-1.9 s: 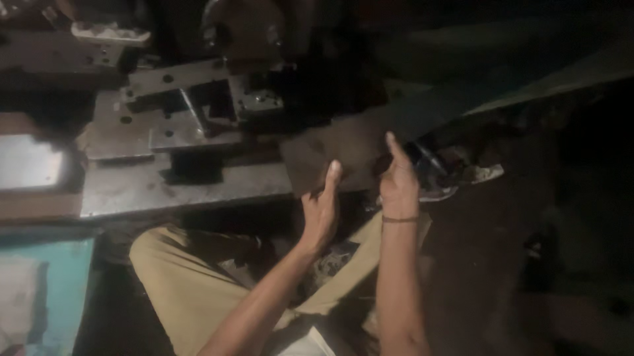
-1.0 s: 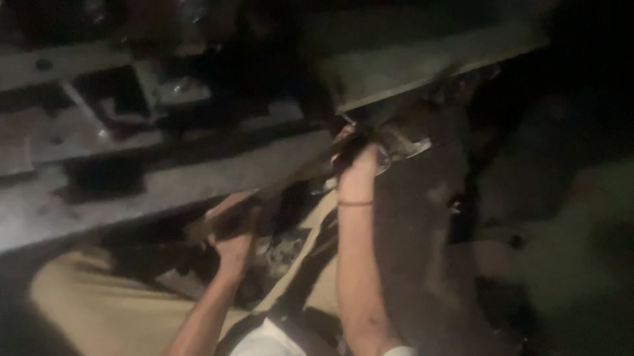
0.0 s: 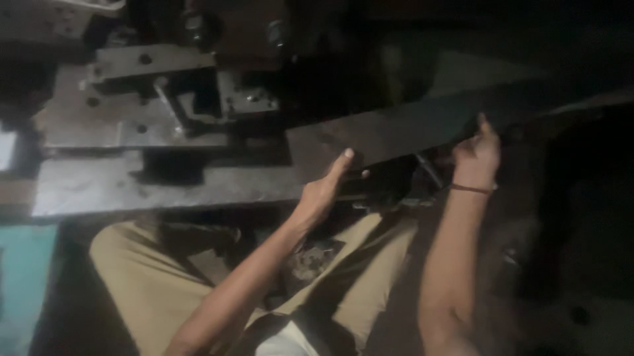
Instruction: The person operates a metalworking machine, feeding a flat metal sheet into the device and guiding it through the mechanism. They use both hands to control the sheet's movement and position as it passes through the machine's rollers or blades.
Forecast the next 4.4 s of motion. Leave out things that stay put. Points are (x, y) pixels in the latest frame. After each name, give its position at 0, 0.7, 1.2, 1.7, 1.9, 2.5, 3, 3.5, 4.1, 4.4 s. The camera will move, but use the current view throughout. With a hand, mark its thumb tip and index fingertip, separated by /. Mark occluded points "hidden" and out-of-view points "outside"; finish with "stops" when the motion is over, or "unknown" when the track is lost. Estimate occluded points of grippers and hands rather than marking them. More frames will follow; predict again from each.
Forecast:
long dark metal sheet strip: (451, 118) (463, 121) (457, 127) (455, 69) (446, 53) (439, 47) (432, 58) (427, 58) (435, 61) (434, 58)
left hand: (347, 153)/(346, 156) (352, 165)/(342, 164) (351, 165)/(345, 160) (350, 92)/(357, 88) (342, 81)/(351, 85) (324, 79)/(319, 72) (322, 74)/(326, 67) (305, 85)/(327, 84) (308, 86)/(323, 89) (311, 88)/(325, 95)
right hand: (484, 120)/(478, 111) (481, 125)/(472, 116) (479, 124)/(474, 118) (492, 62)/(483, 53) (498, 38)/(489, 29) (496, 50)/(479, 32) (481, 59)/(464, 40) (458, 65)/(439, 49) (425, 73)/(409, 57) (424, 63)/(411, 46)

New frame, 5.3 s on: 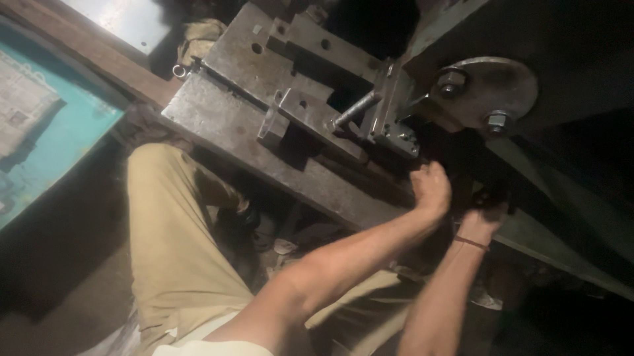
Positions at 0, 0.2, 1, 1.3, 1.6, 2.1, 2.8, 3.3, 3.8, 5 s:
long dark metal sheet strip: (530, 198) (529, 198) (532, 204) (531, 201) (538, 201) (540, 207) (532, 206) (536, 212) (542, 218) (536, 212)
left hand: (438, 164)/(438, 171) (434, 165)/(438, 177) (435, 162)/(439, 172) (434, 163)/(437, 176) (430, 168)/(431, 175) (444, 168)/(447, 180) (445, 172)/(447, 184) (448, 171)/(449, 188) (452, 177)/(461, 186) (446, 173)/(446, 185)
right hand: (512, 192)/(506, 172) (512, 189)/(504, 174) (510, 198)/(505, 184) (511, 194)/(505, 178) (519, 204)/(511, 183) (517, 218)/(515, 193) (518, 232)/(508, 200) (510, 236)/(503, 205) (519, 242)/(511, 215) (516, 234)/(510, 210)

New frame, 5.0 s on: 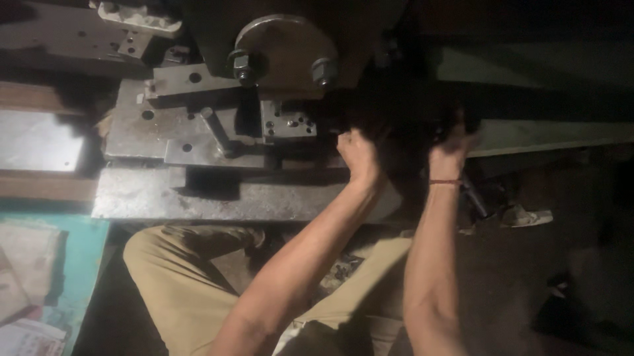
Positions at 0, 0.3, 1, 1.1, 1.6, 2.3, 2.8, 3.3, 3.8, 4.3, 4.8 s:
long dark metal sheet strip: (474, 101) (471, 100) (466, 96) (466, 97) (467, 91) (461, 93) (470, 90) (472, 90) (471, 93) (469, 92) (465, 89)
right hand: (482, 129)/(467, 109) (482, 129)/(463, 107) (469, 112)/(457, 98) (469, 107)/(454, 92) (520, 91)/(498, 69) (497, 88)/(486, 69) (511, 87)/(499, 67) (524, 91)/(505, 72) (530, 103)/(507, 80) (517, 95)/(501, 77) (512, 95)/(505, 74)

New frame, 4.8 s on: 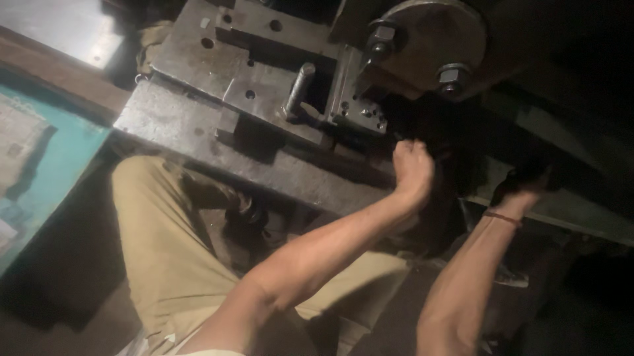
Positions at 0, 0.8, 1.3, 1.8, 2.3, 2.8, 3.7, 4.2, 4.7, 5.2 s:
left hand: (417, 140)/(419, 149) (423, 150)/(420, 148) (434, 146)/(432, 141) (425, 150)/(421, 151) (425, 146)/(426, 147) (418, 139)/(418, 147) (419, 142)/(421, 151) (423, 152)/(421, 151) (430, 143)/(423, 145) (428, 150)/(422, 148)
right hand: (550, 168)/(548, 147) (562, 173)/(554, 151) (603, 174)/(599, 149) (593, 175)/(588, 151) (597, 189)/(590, 168) (594, 184)/(585, 167) (593, 190)/(582, 166) (585, 185)/(582, 168) (609, 189)/(606, 164) (600, 184)/(598, 161)

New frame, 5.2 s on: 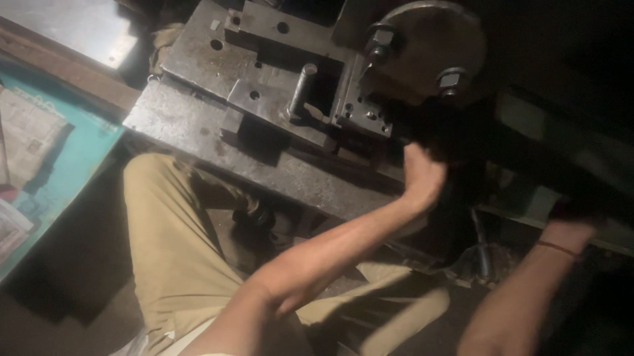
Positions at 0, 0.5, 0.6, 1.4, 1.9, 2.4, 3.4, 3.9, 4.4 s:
long dark metal sheet strip: (517, 152) (515, 155) (510, 154) (528, 162) (521, 146) (520, 148) (517, 142) stops
left hand: (435, 153)/(429, 151) (426, 143)/(426, 152) (428, 146)/(431, 157) (360, 58)/(349, 29) (369, 57)/(360, 18) (373, 54)/(363, 14) (377, 50)/(364, 21) (377, 49)/(367, 18) (378, 40)/(367, 16)
right hand: (614, 191)/(612, 167) (569, 173)/(562, 151) (569, 168)/(561, 145) (567, 171)/(559, 153) (532, 153)/(526, 130) (518, 154)/(513, 133) (519, 144)/(512, 123) (523, 146)/(516, 123) (538, 145)/(533, 123)

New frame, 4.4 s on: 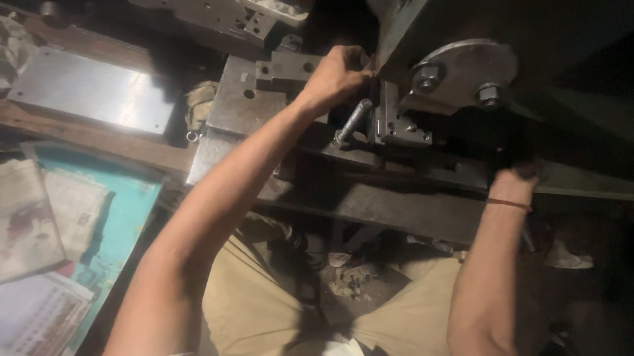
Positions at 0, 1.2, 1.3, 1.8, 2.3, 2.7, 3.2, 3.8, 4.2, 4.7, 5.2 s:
long dark metal sheet strip: (517, 136) (514, 130) (511, 128) (511, 128) (507, 128) (506, 125) (506, 126) (498, 127) (499, 126) (500, 128) (492, 129)
left hand: (367, 73)/(354, 52) (369, 70)/(352, 54) (367, 75)/(357, 59) (375, 80)/(358, 52) (375, 85)/(362, 47) (372, 84)/(360, 47) (373, 84)/(357, 46) (371, 85)/(355, 49) (371, 85)/(354, 49) (373, 82)/(359, 44) (360, 77)/(353, 40)
right hand: (541, 138)/(531, 118) (533, 136)/(523, 118) (529, 136)/(520, 119) (521, 132)/(511, 116) (517, 136)/(508, 121) (512, 132)/(505, 116) (516, 139)/(507, 125) (519, 130)/(510, 116) (513, 129)/(508, 115) (522, 134)/(515, 117) (523, 128)/(514, 114)

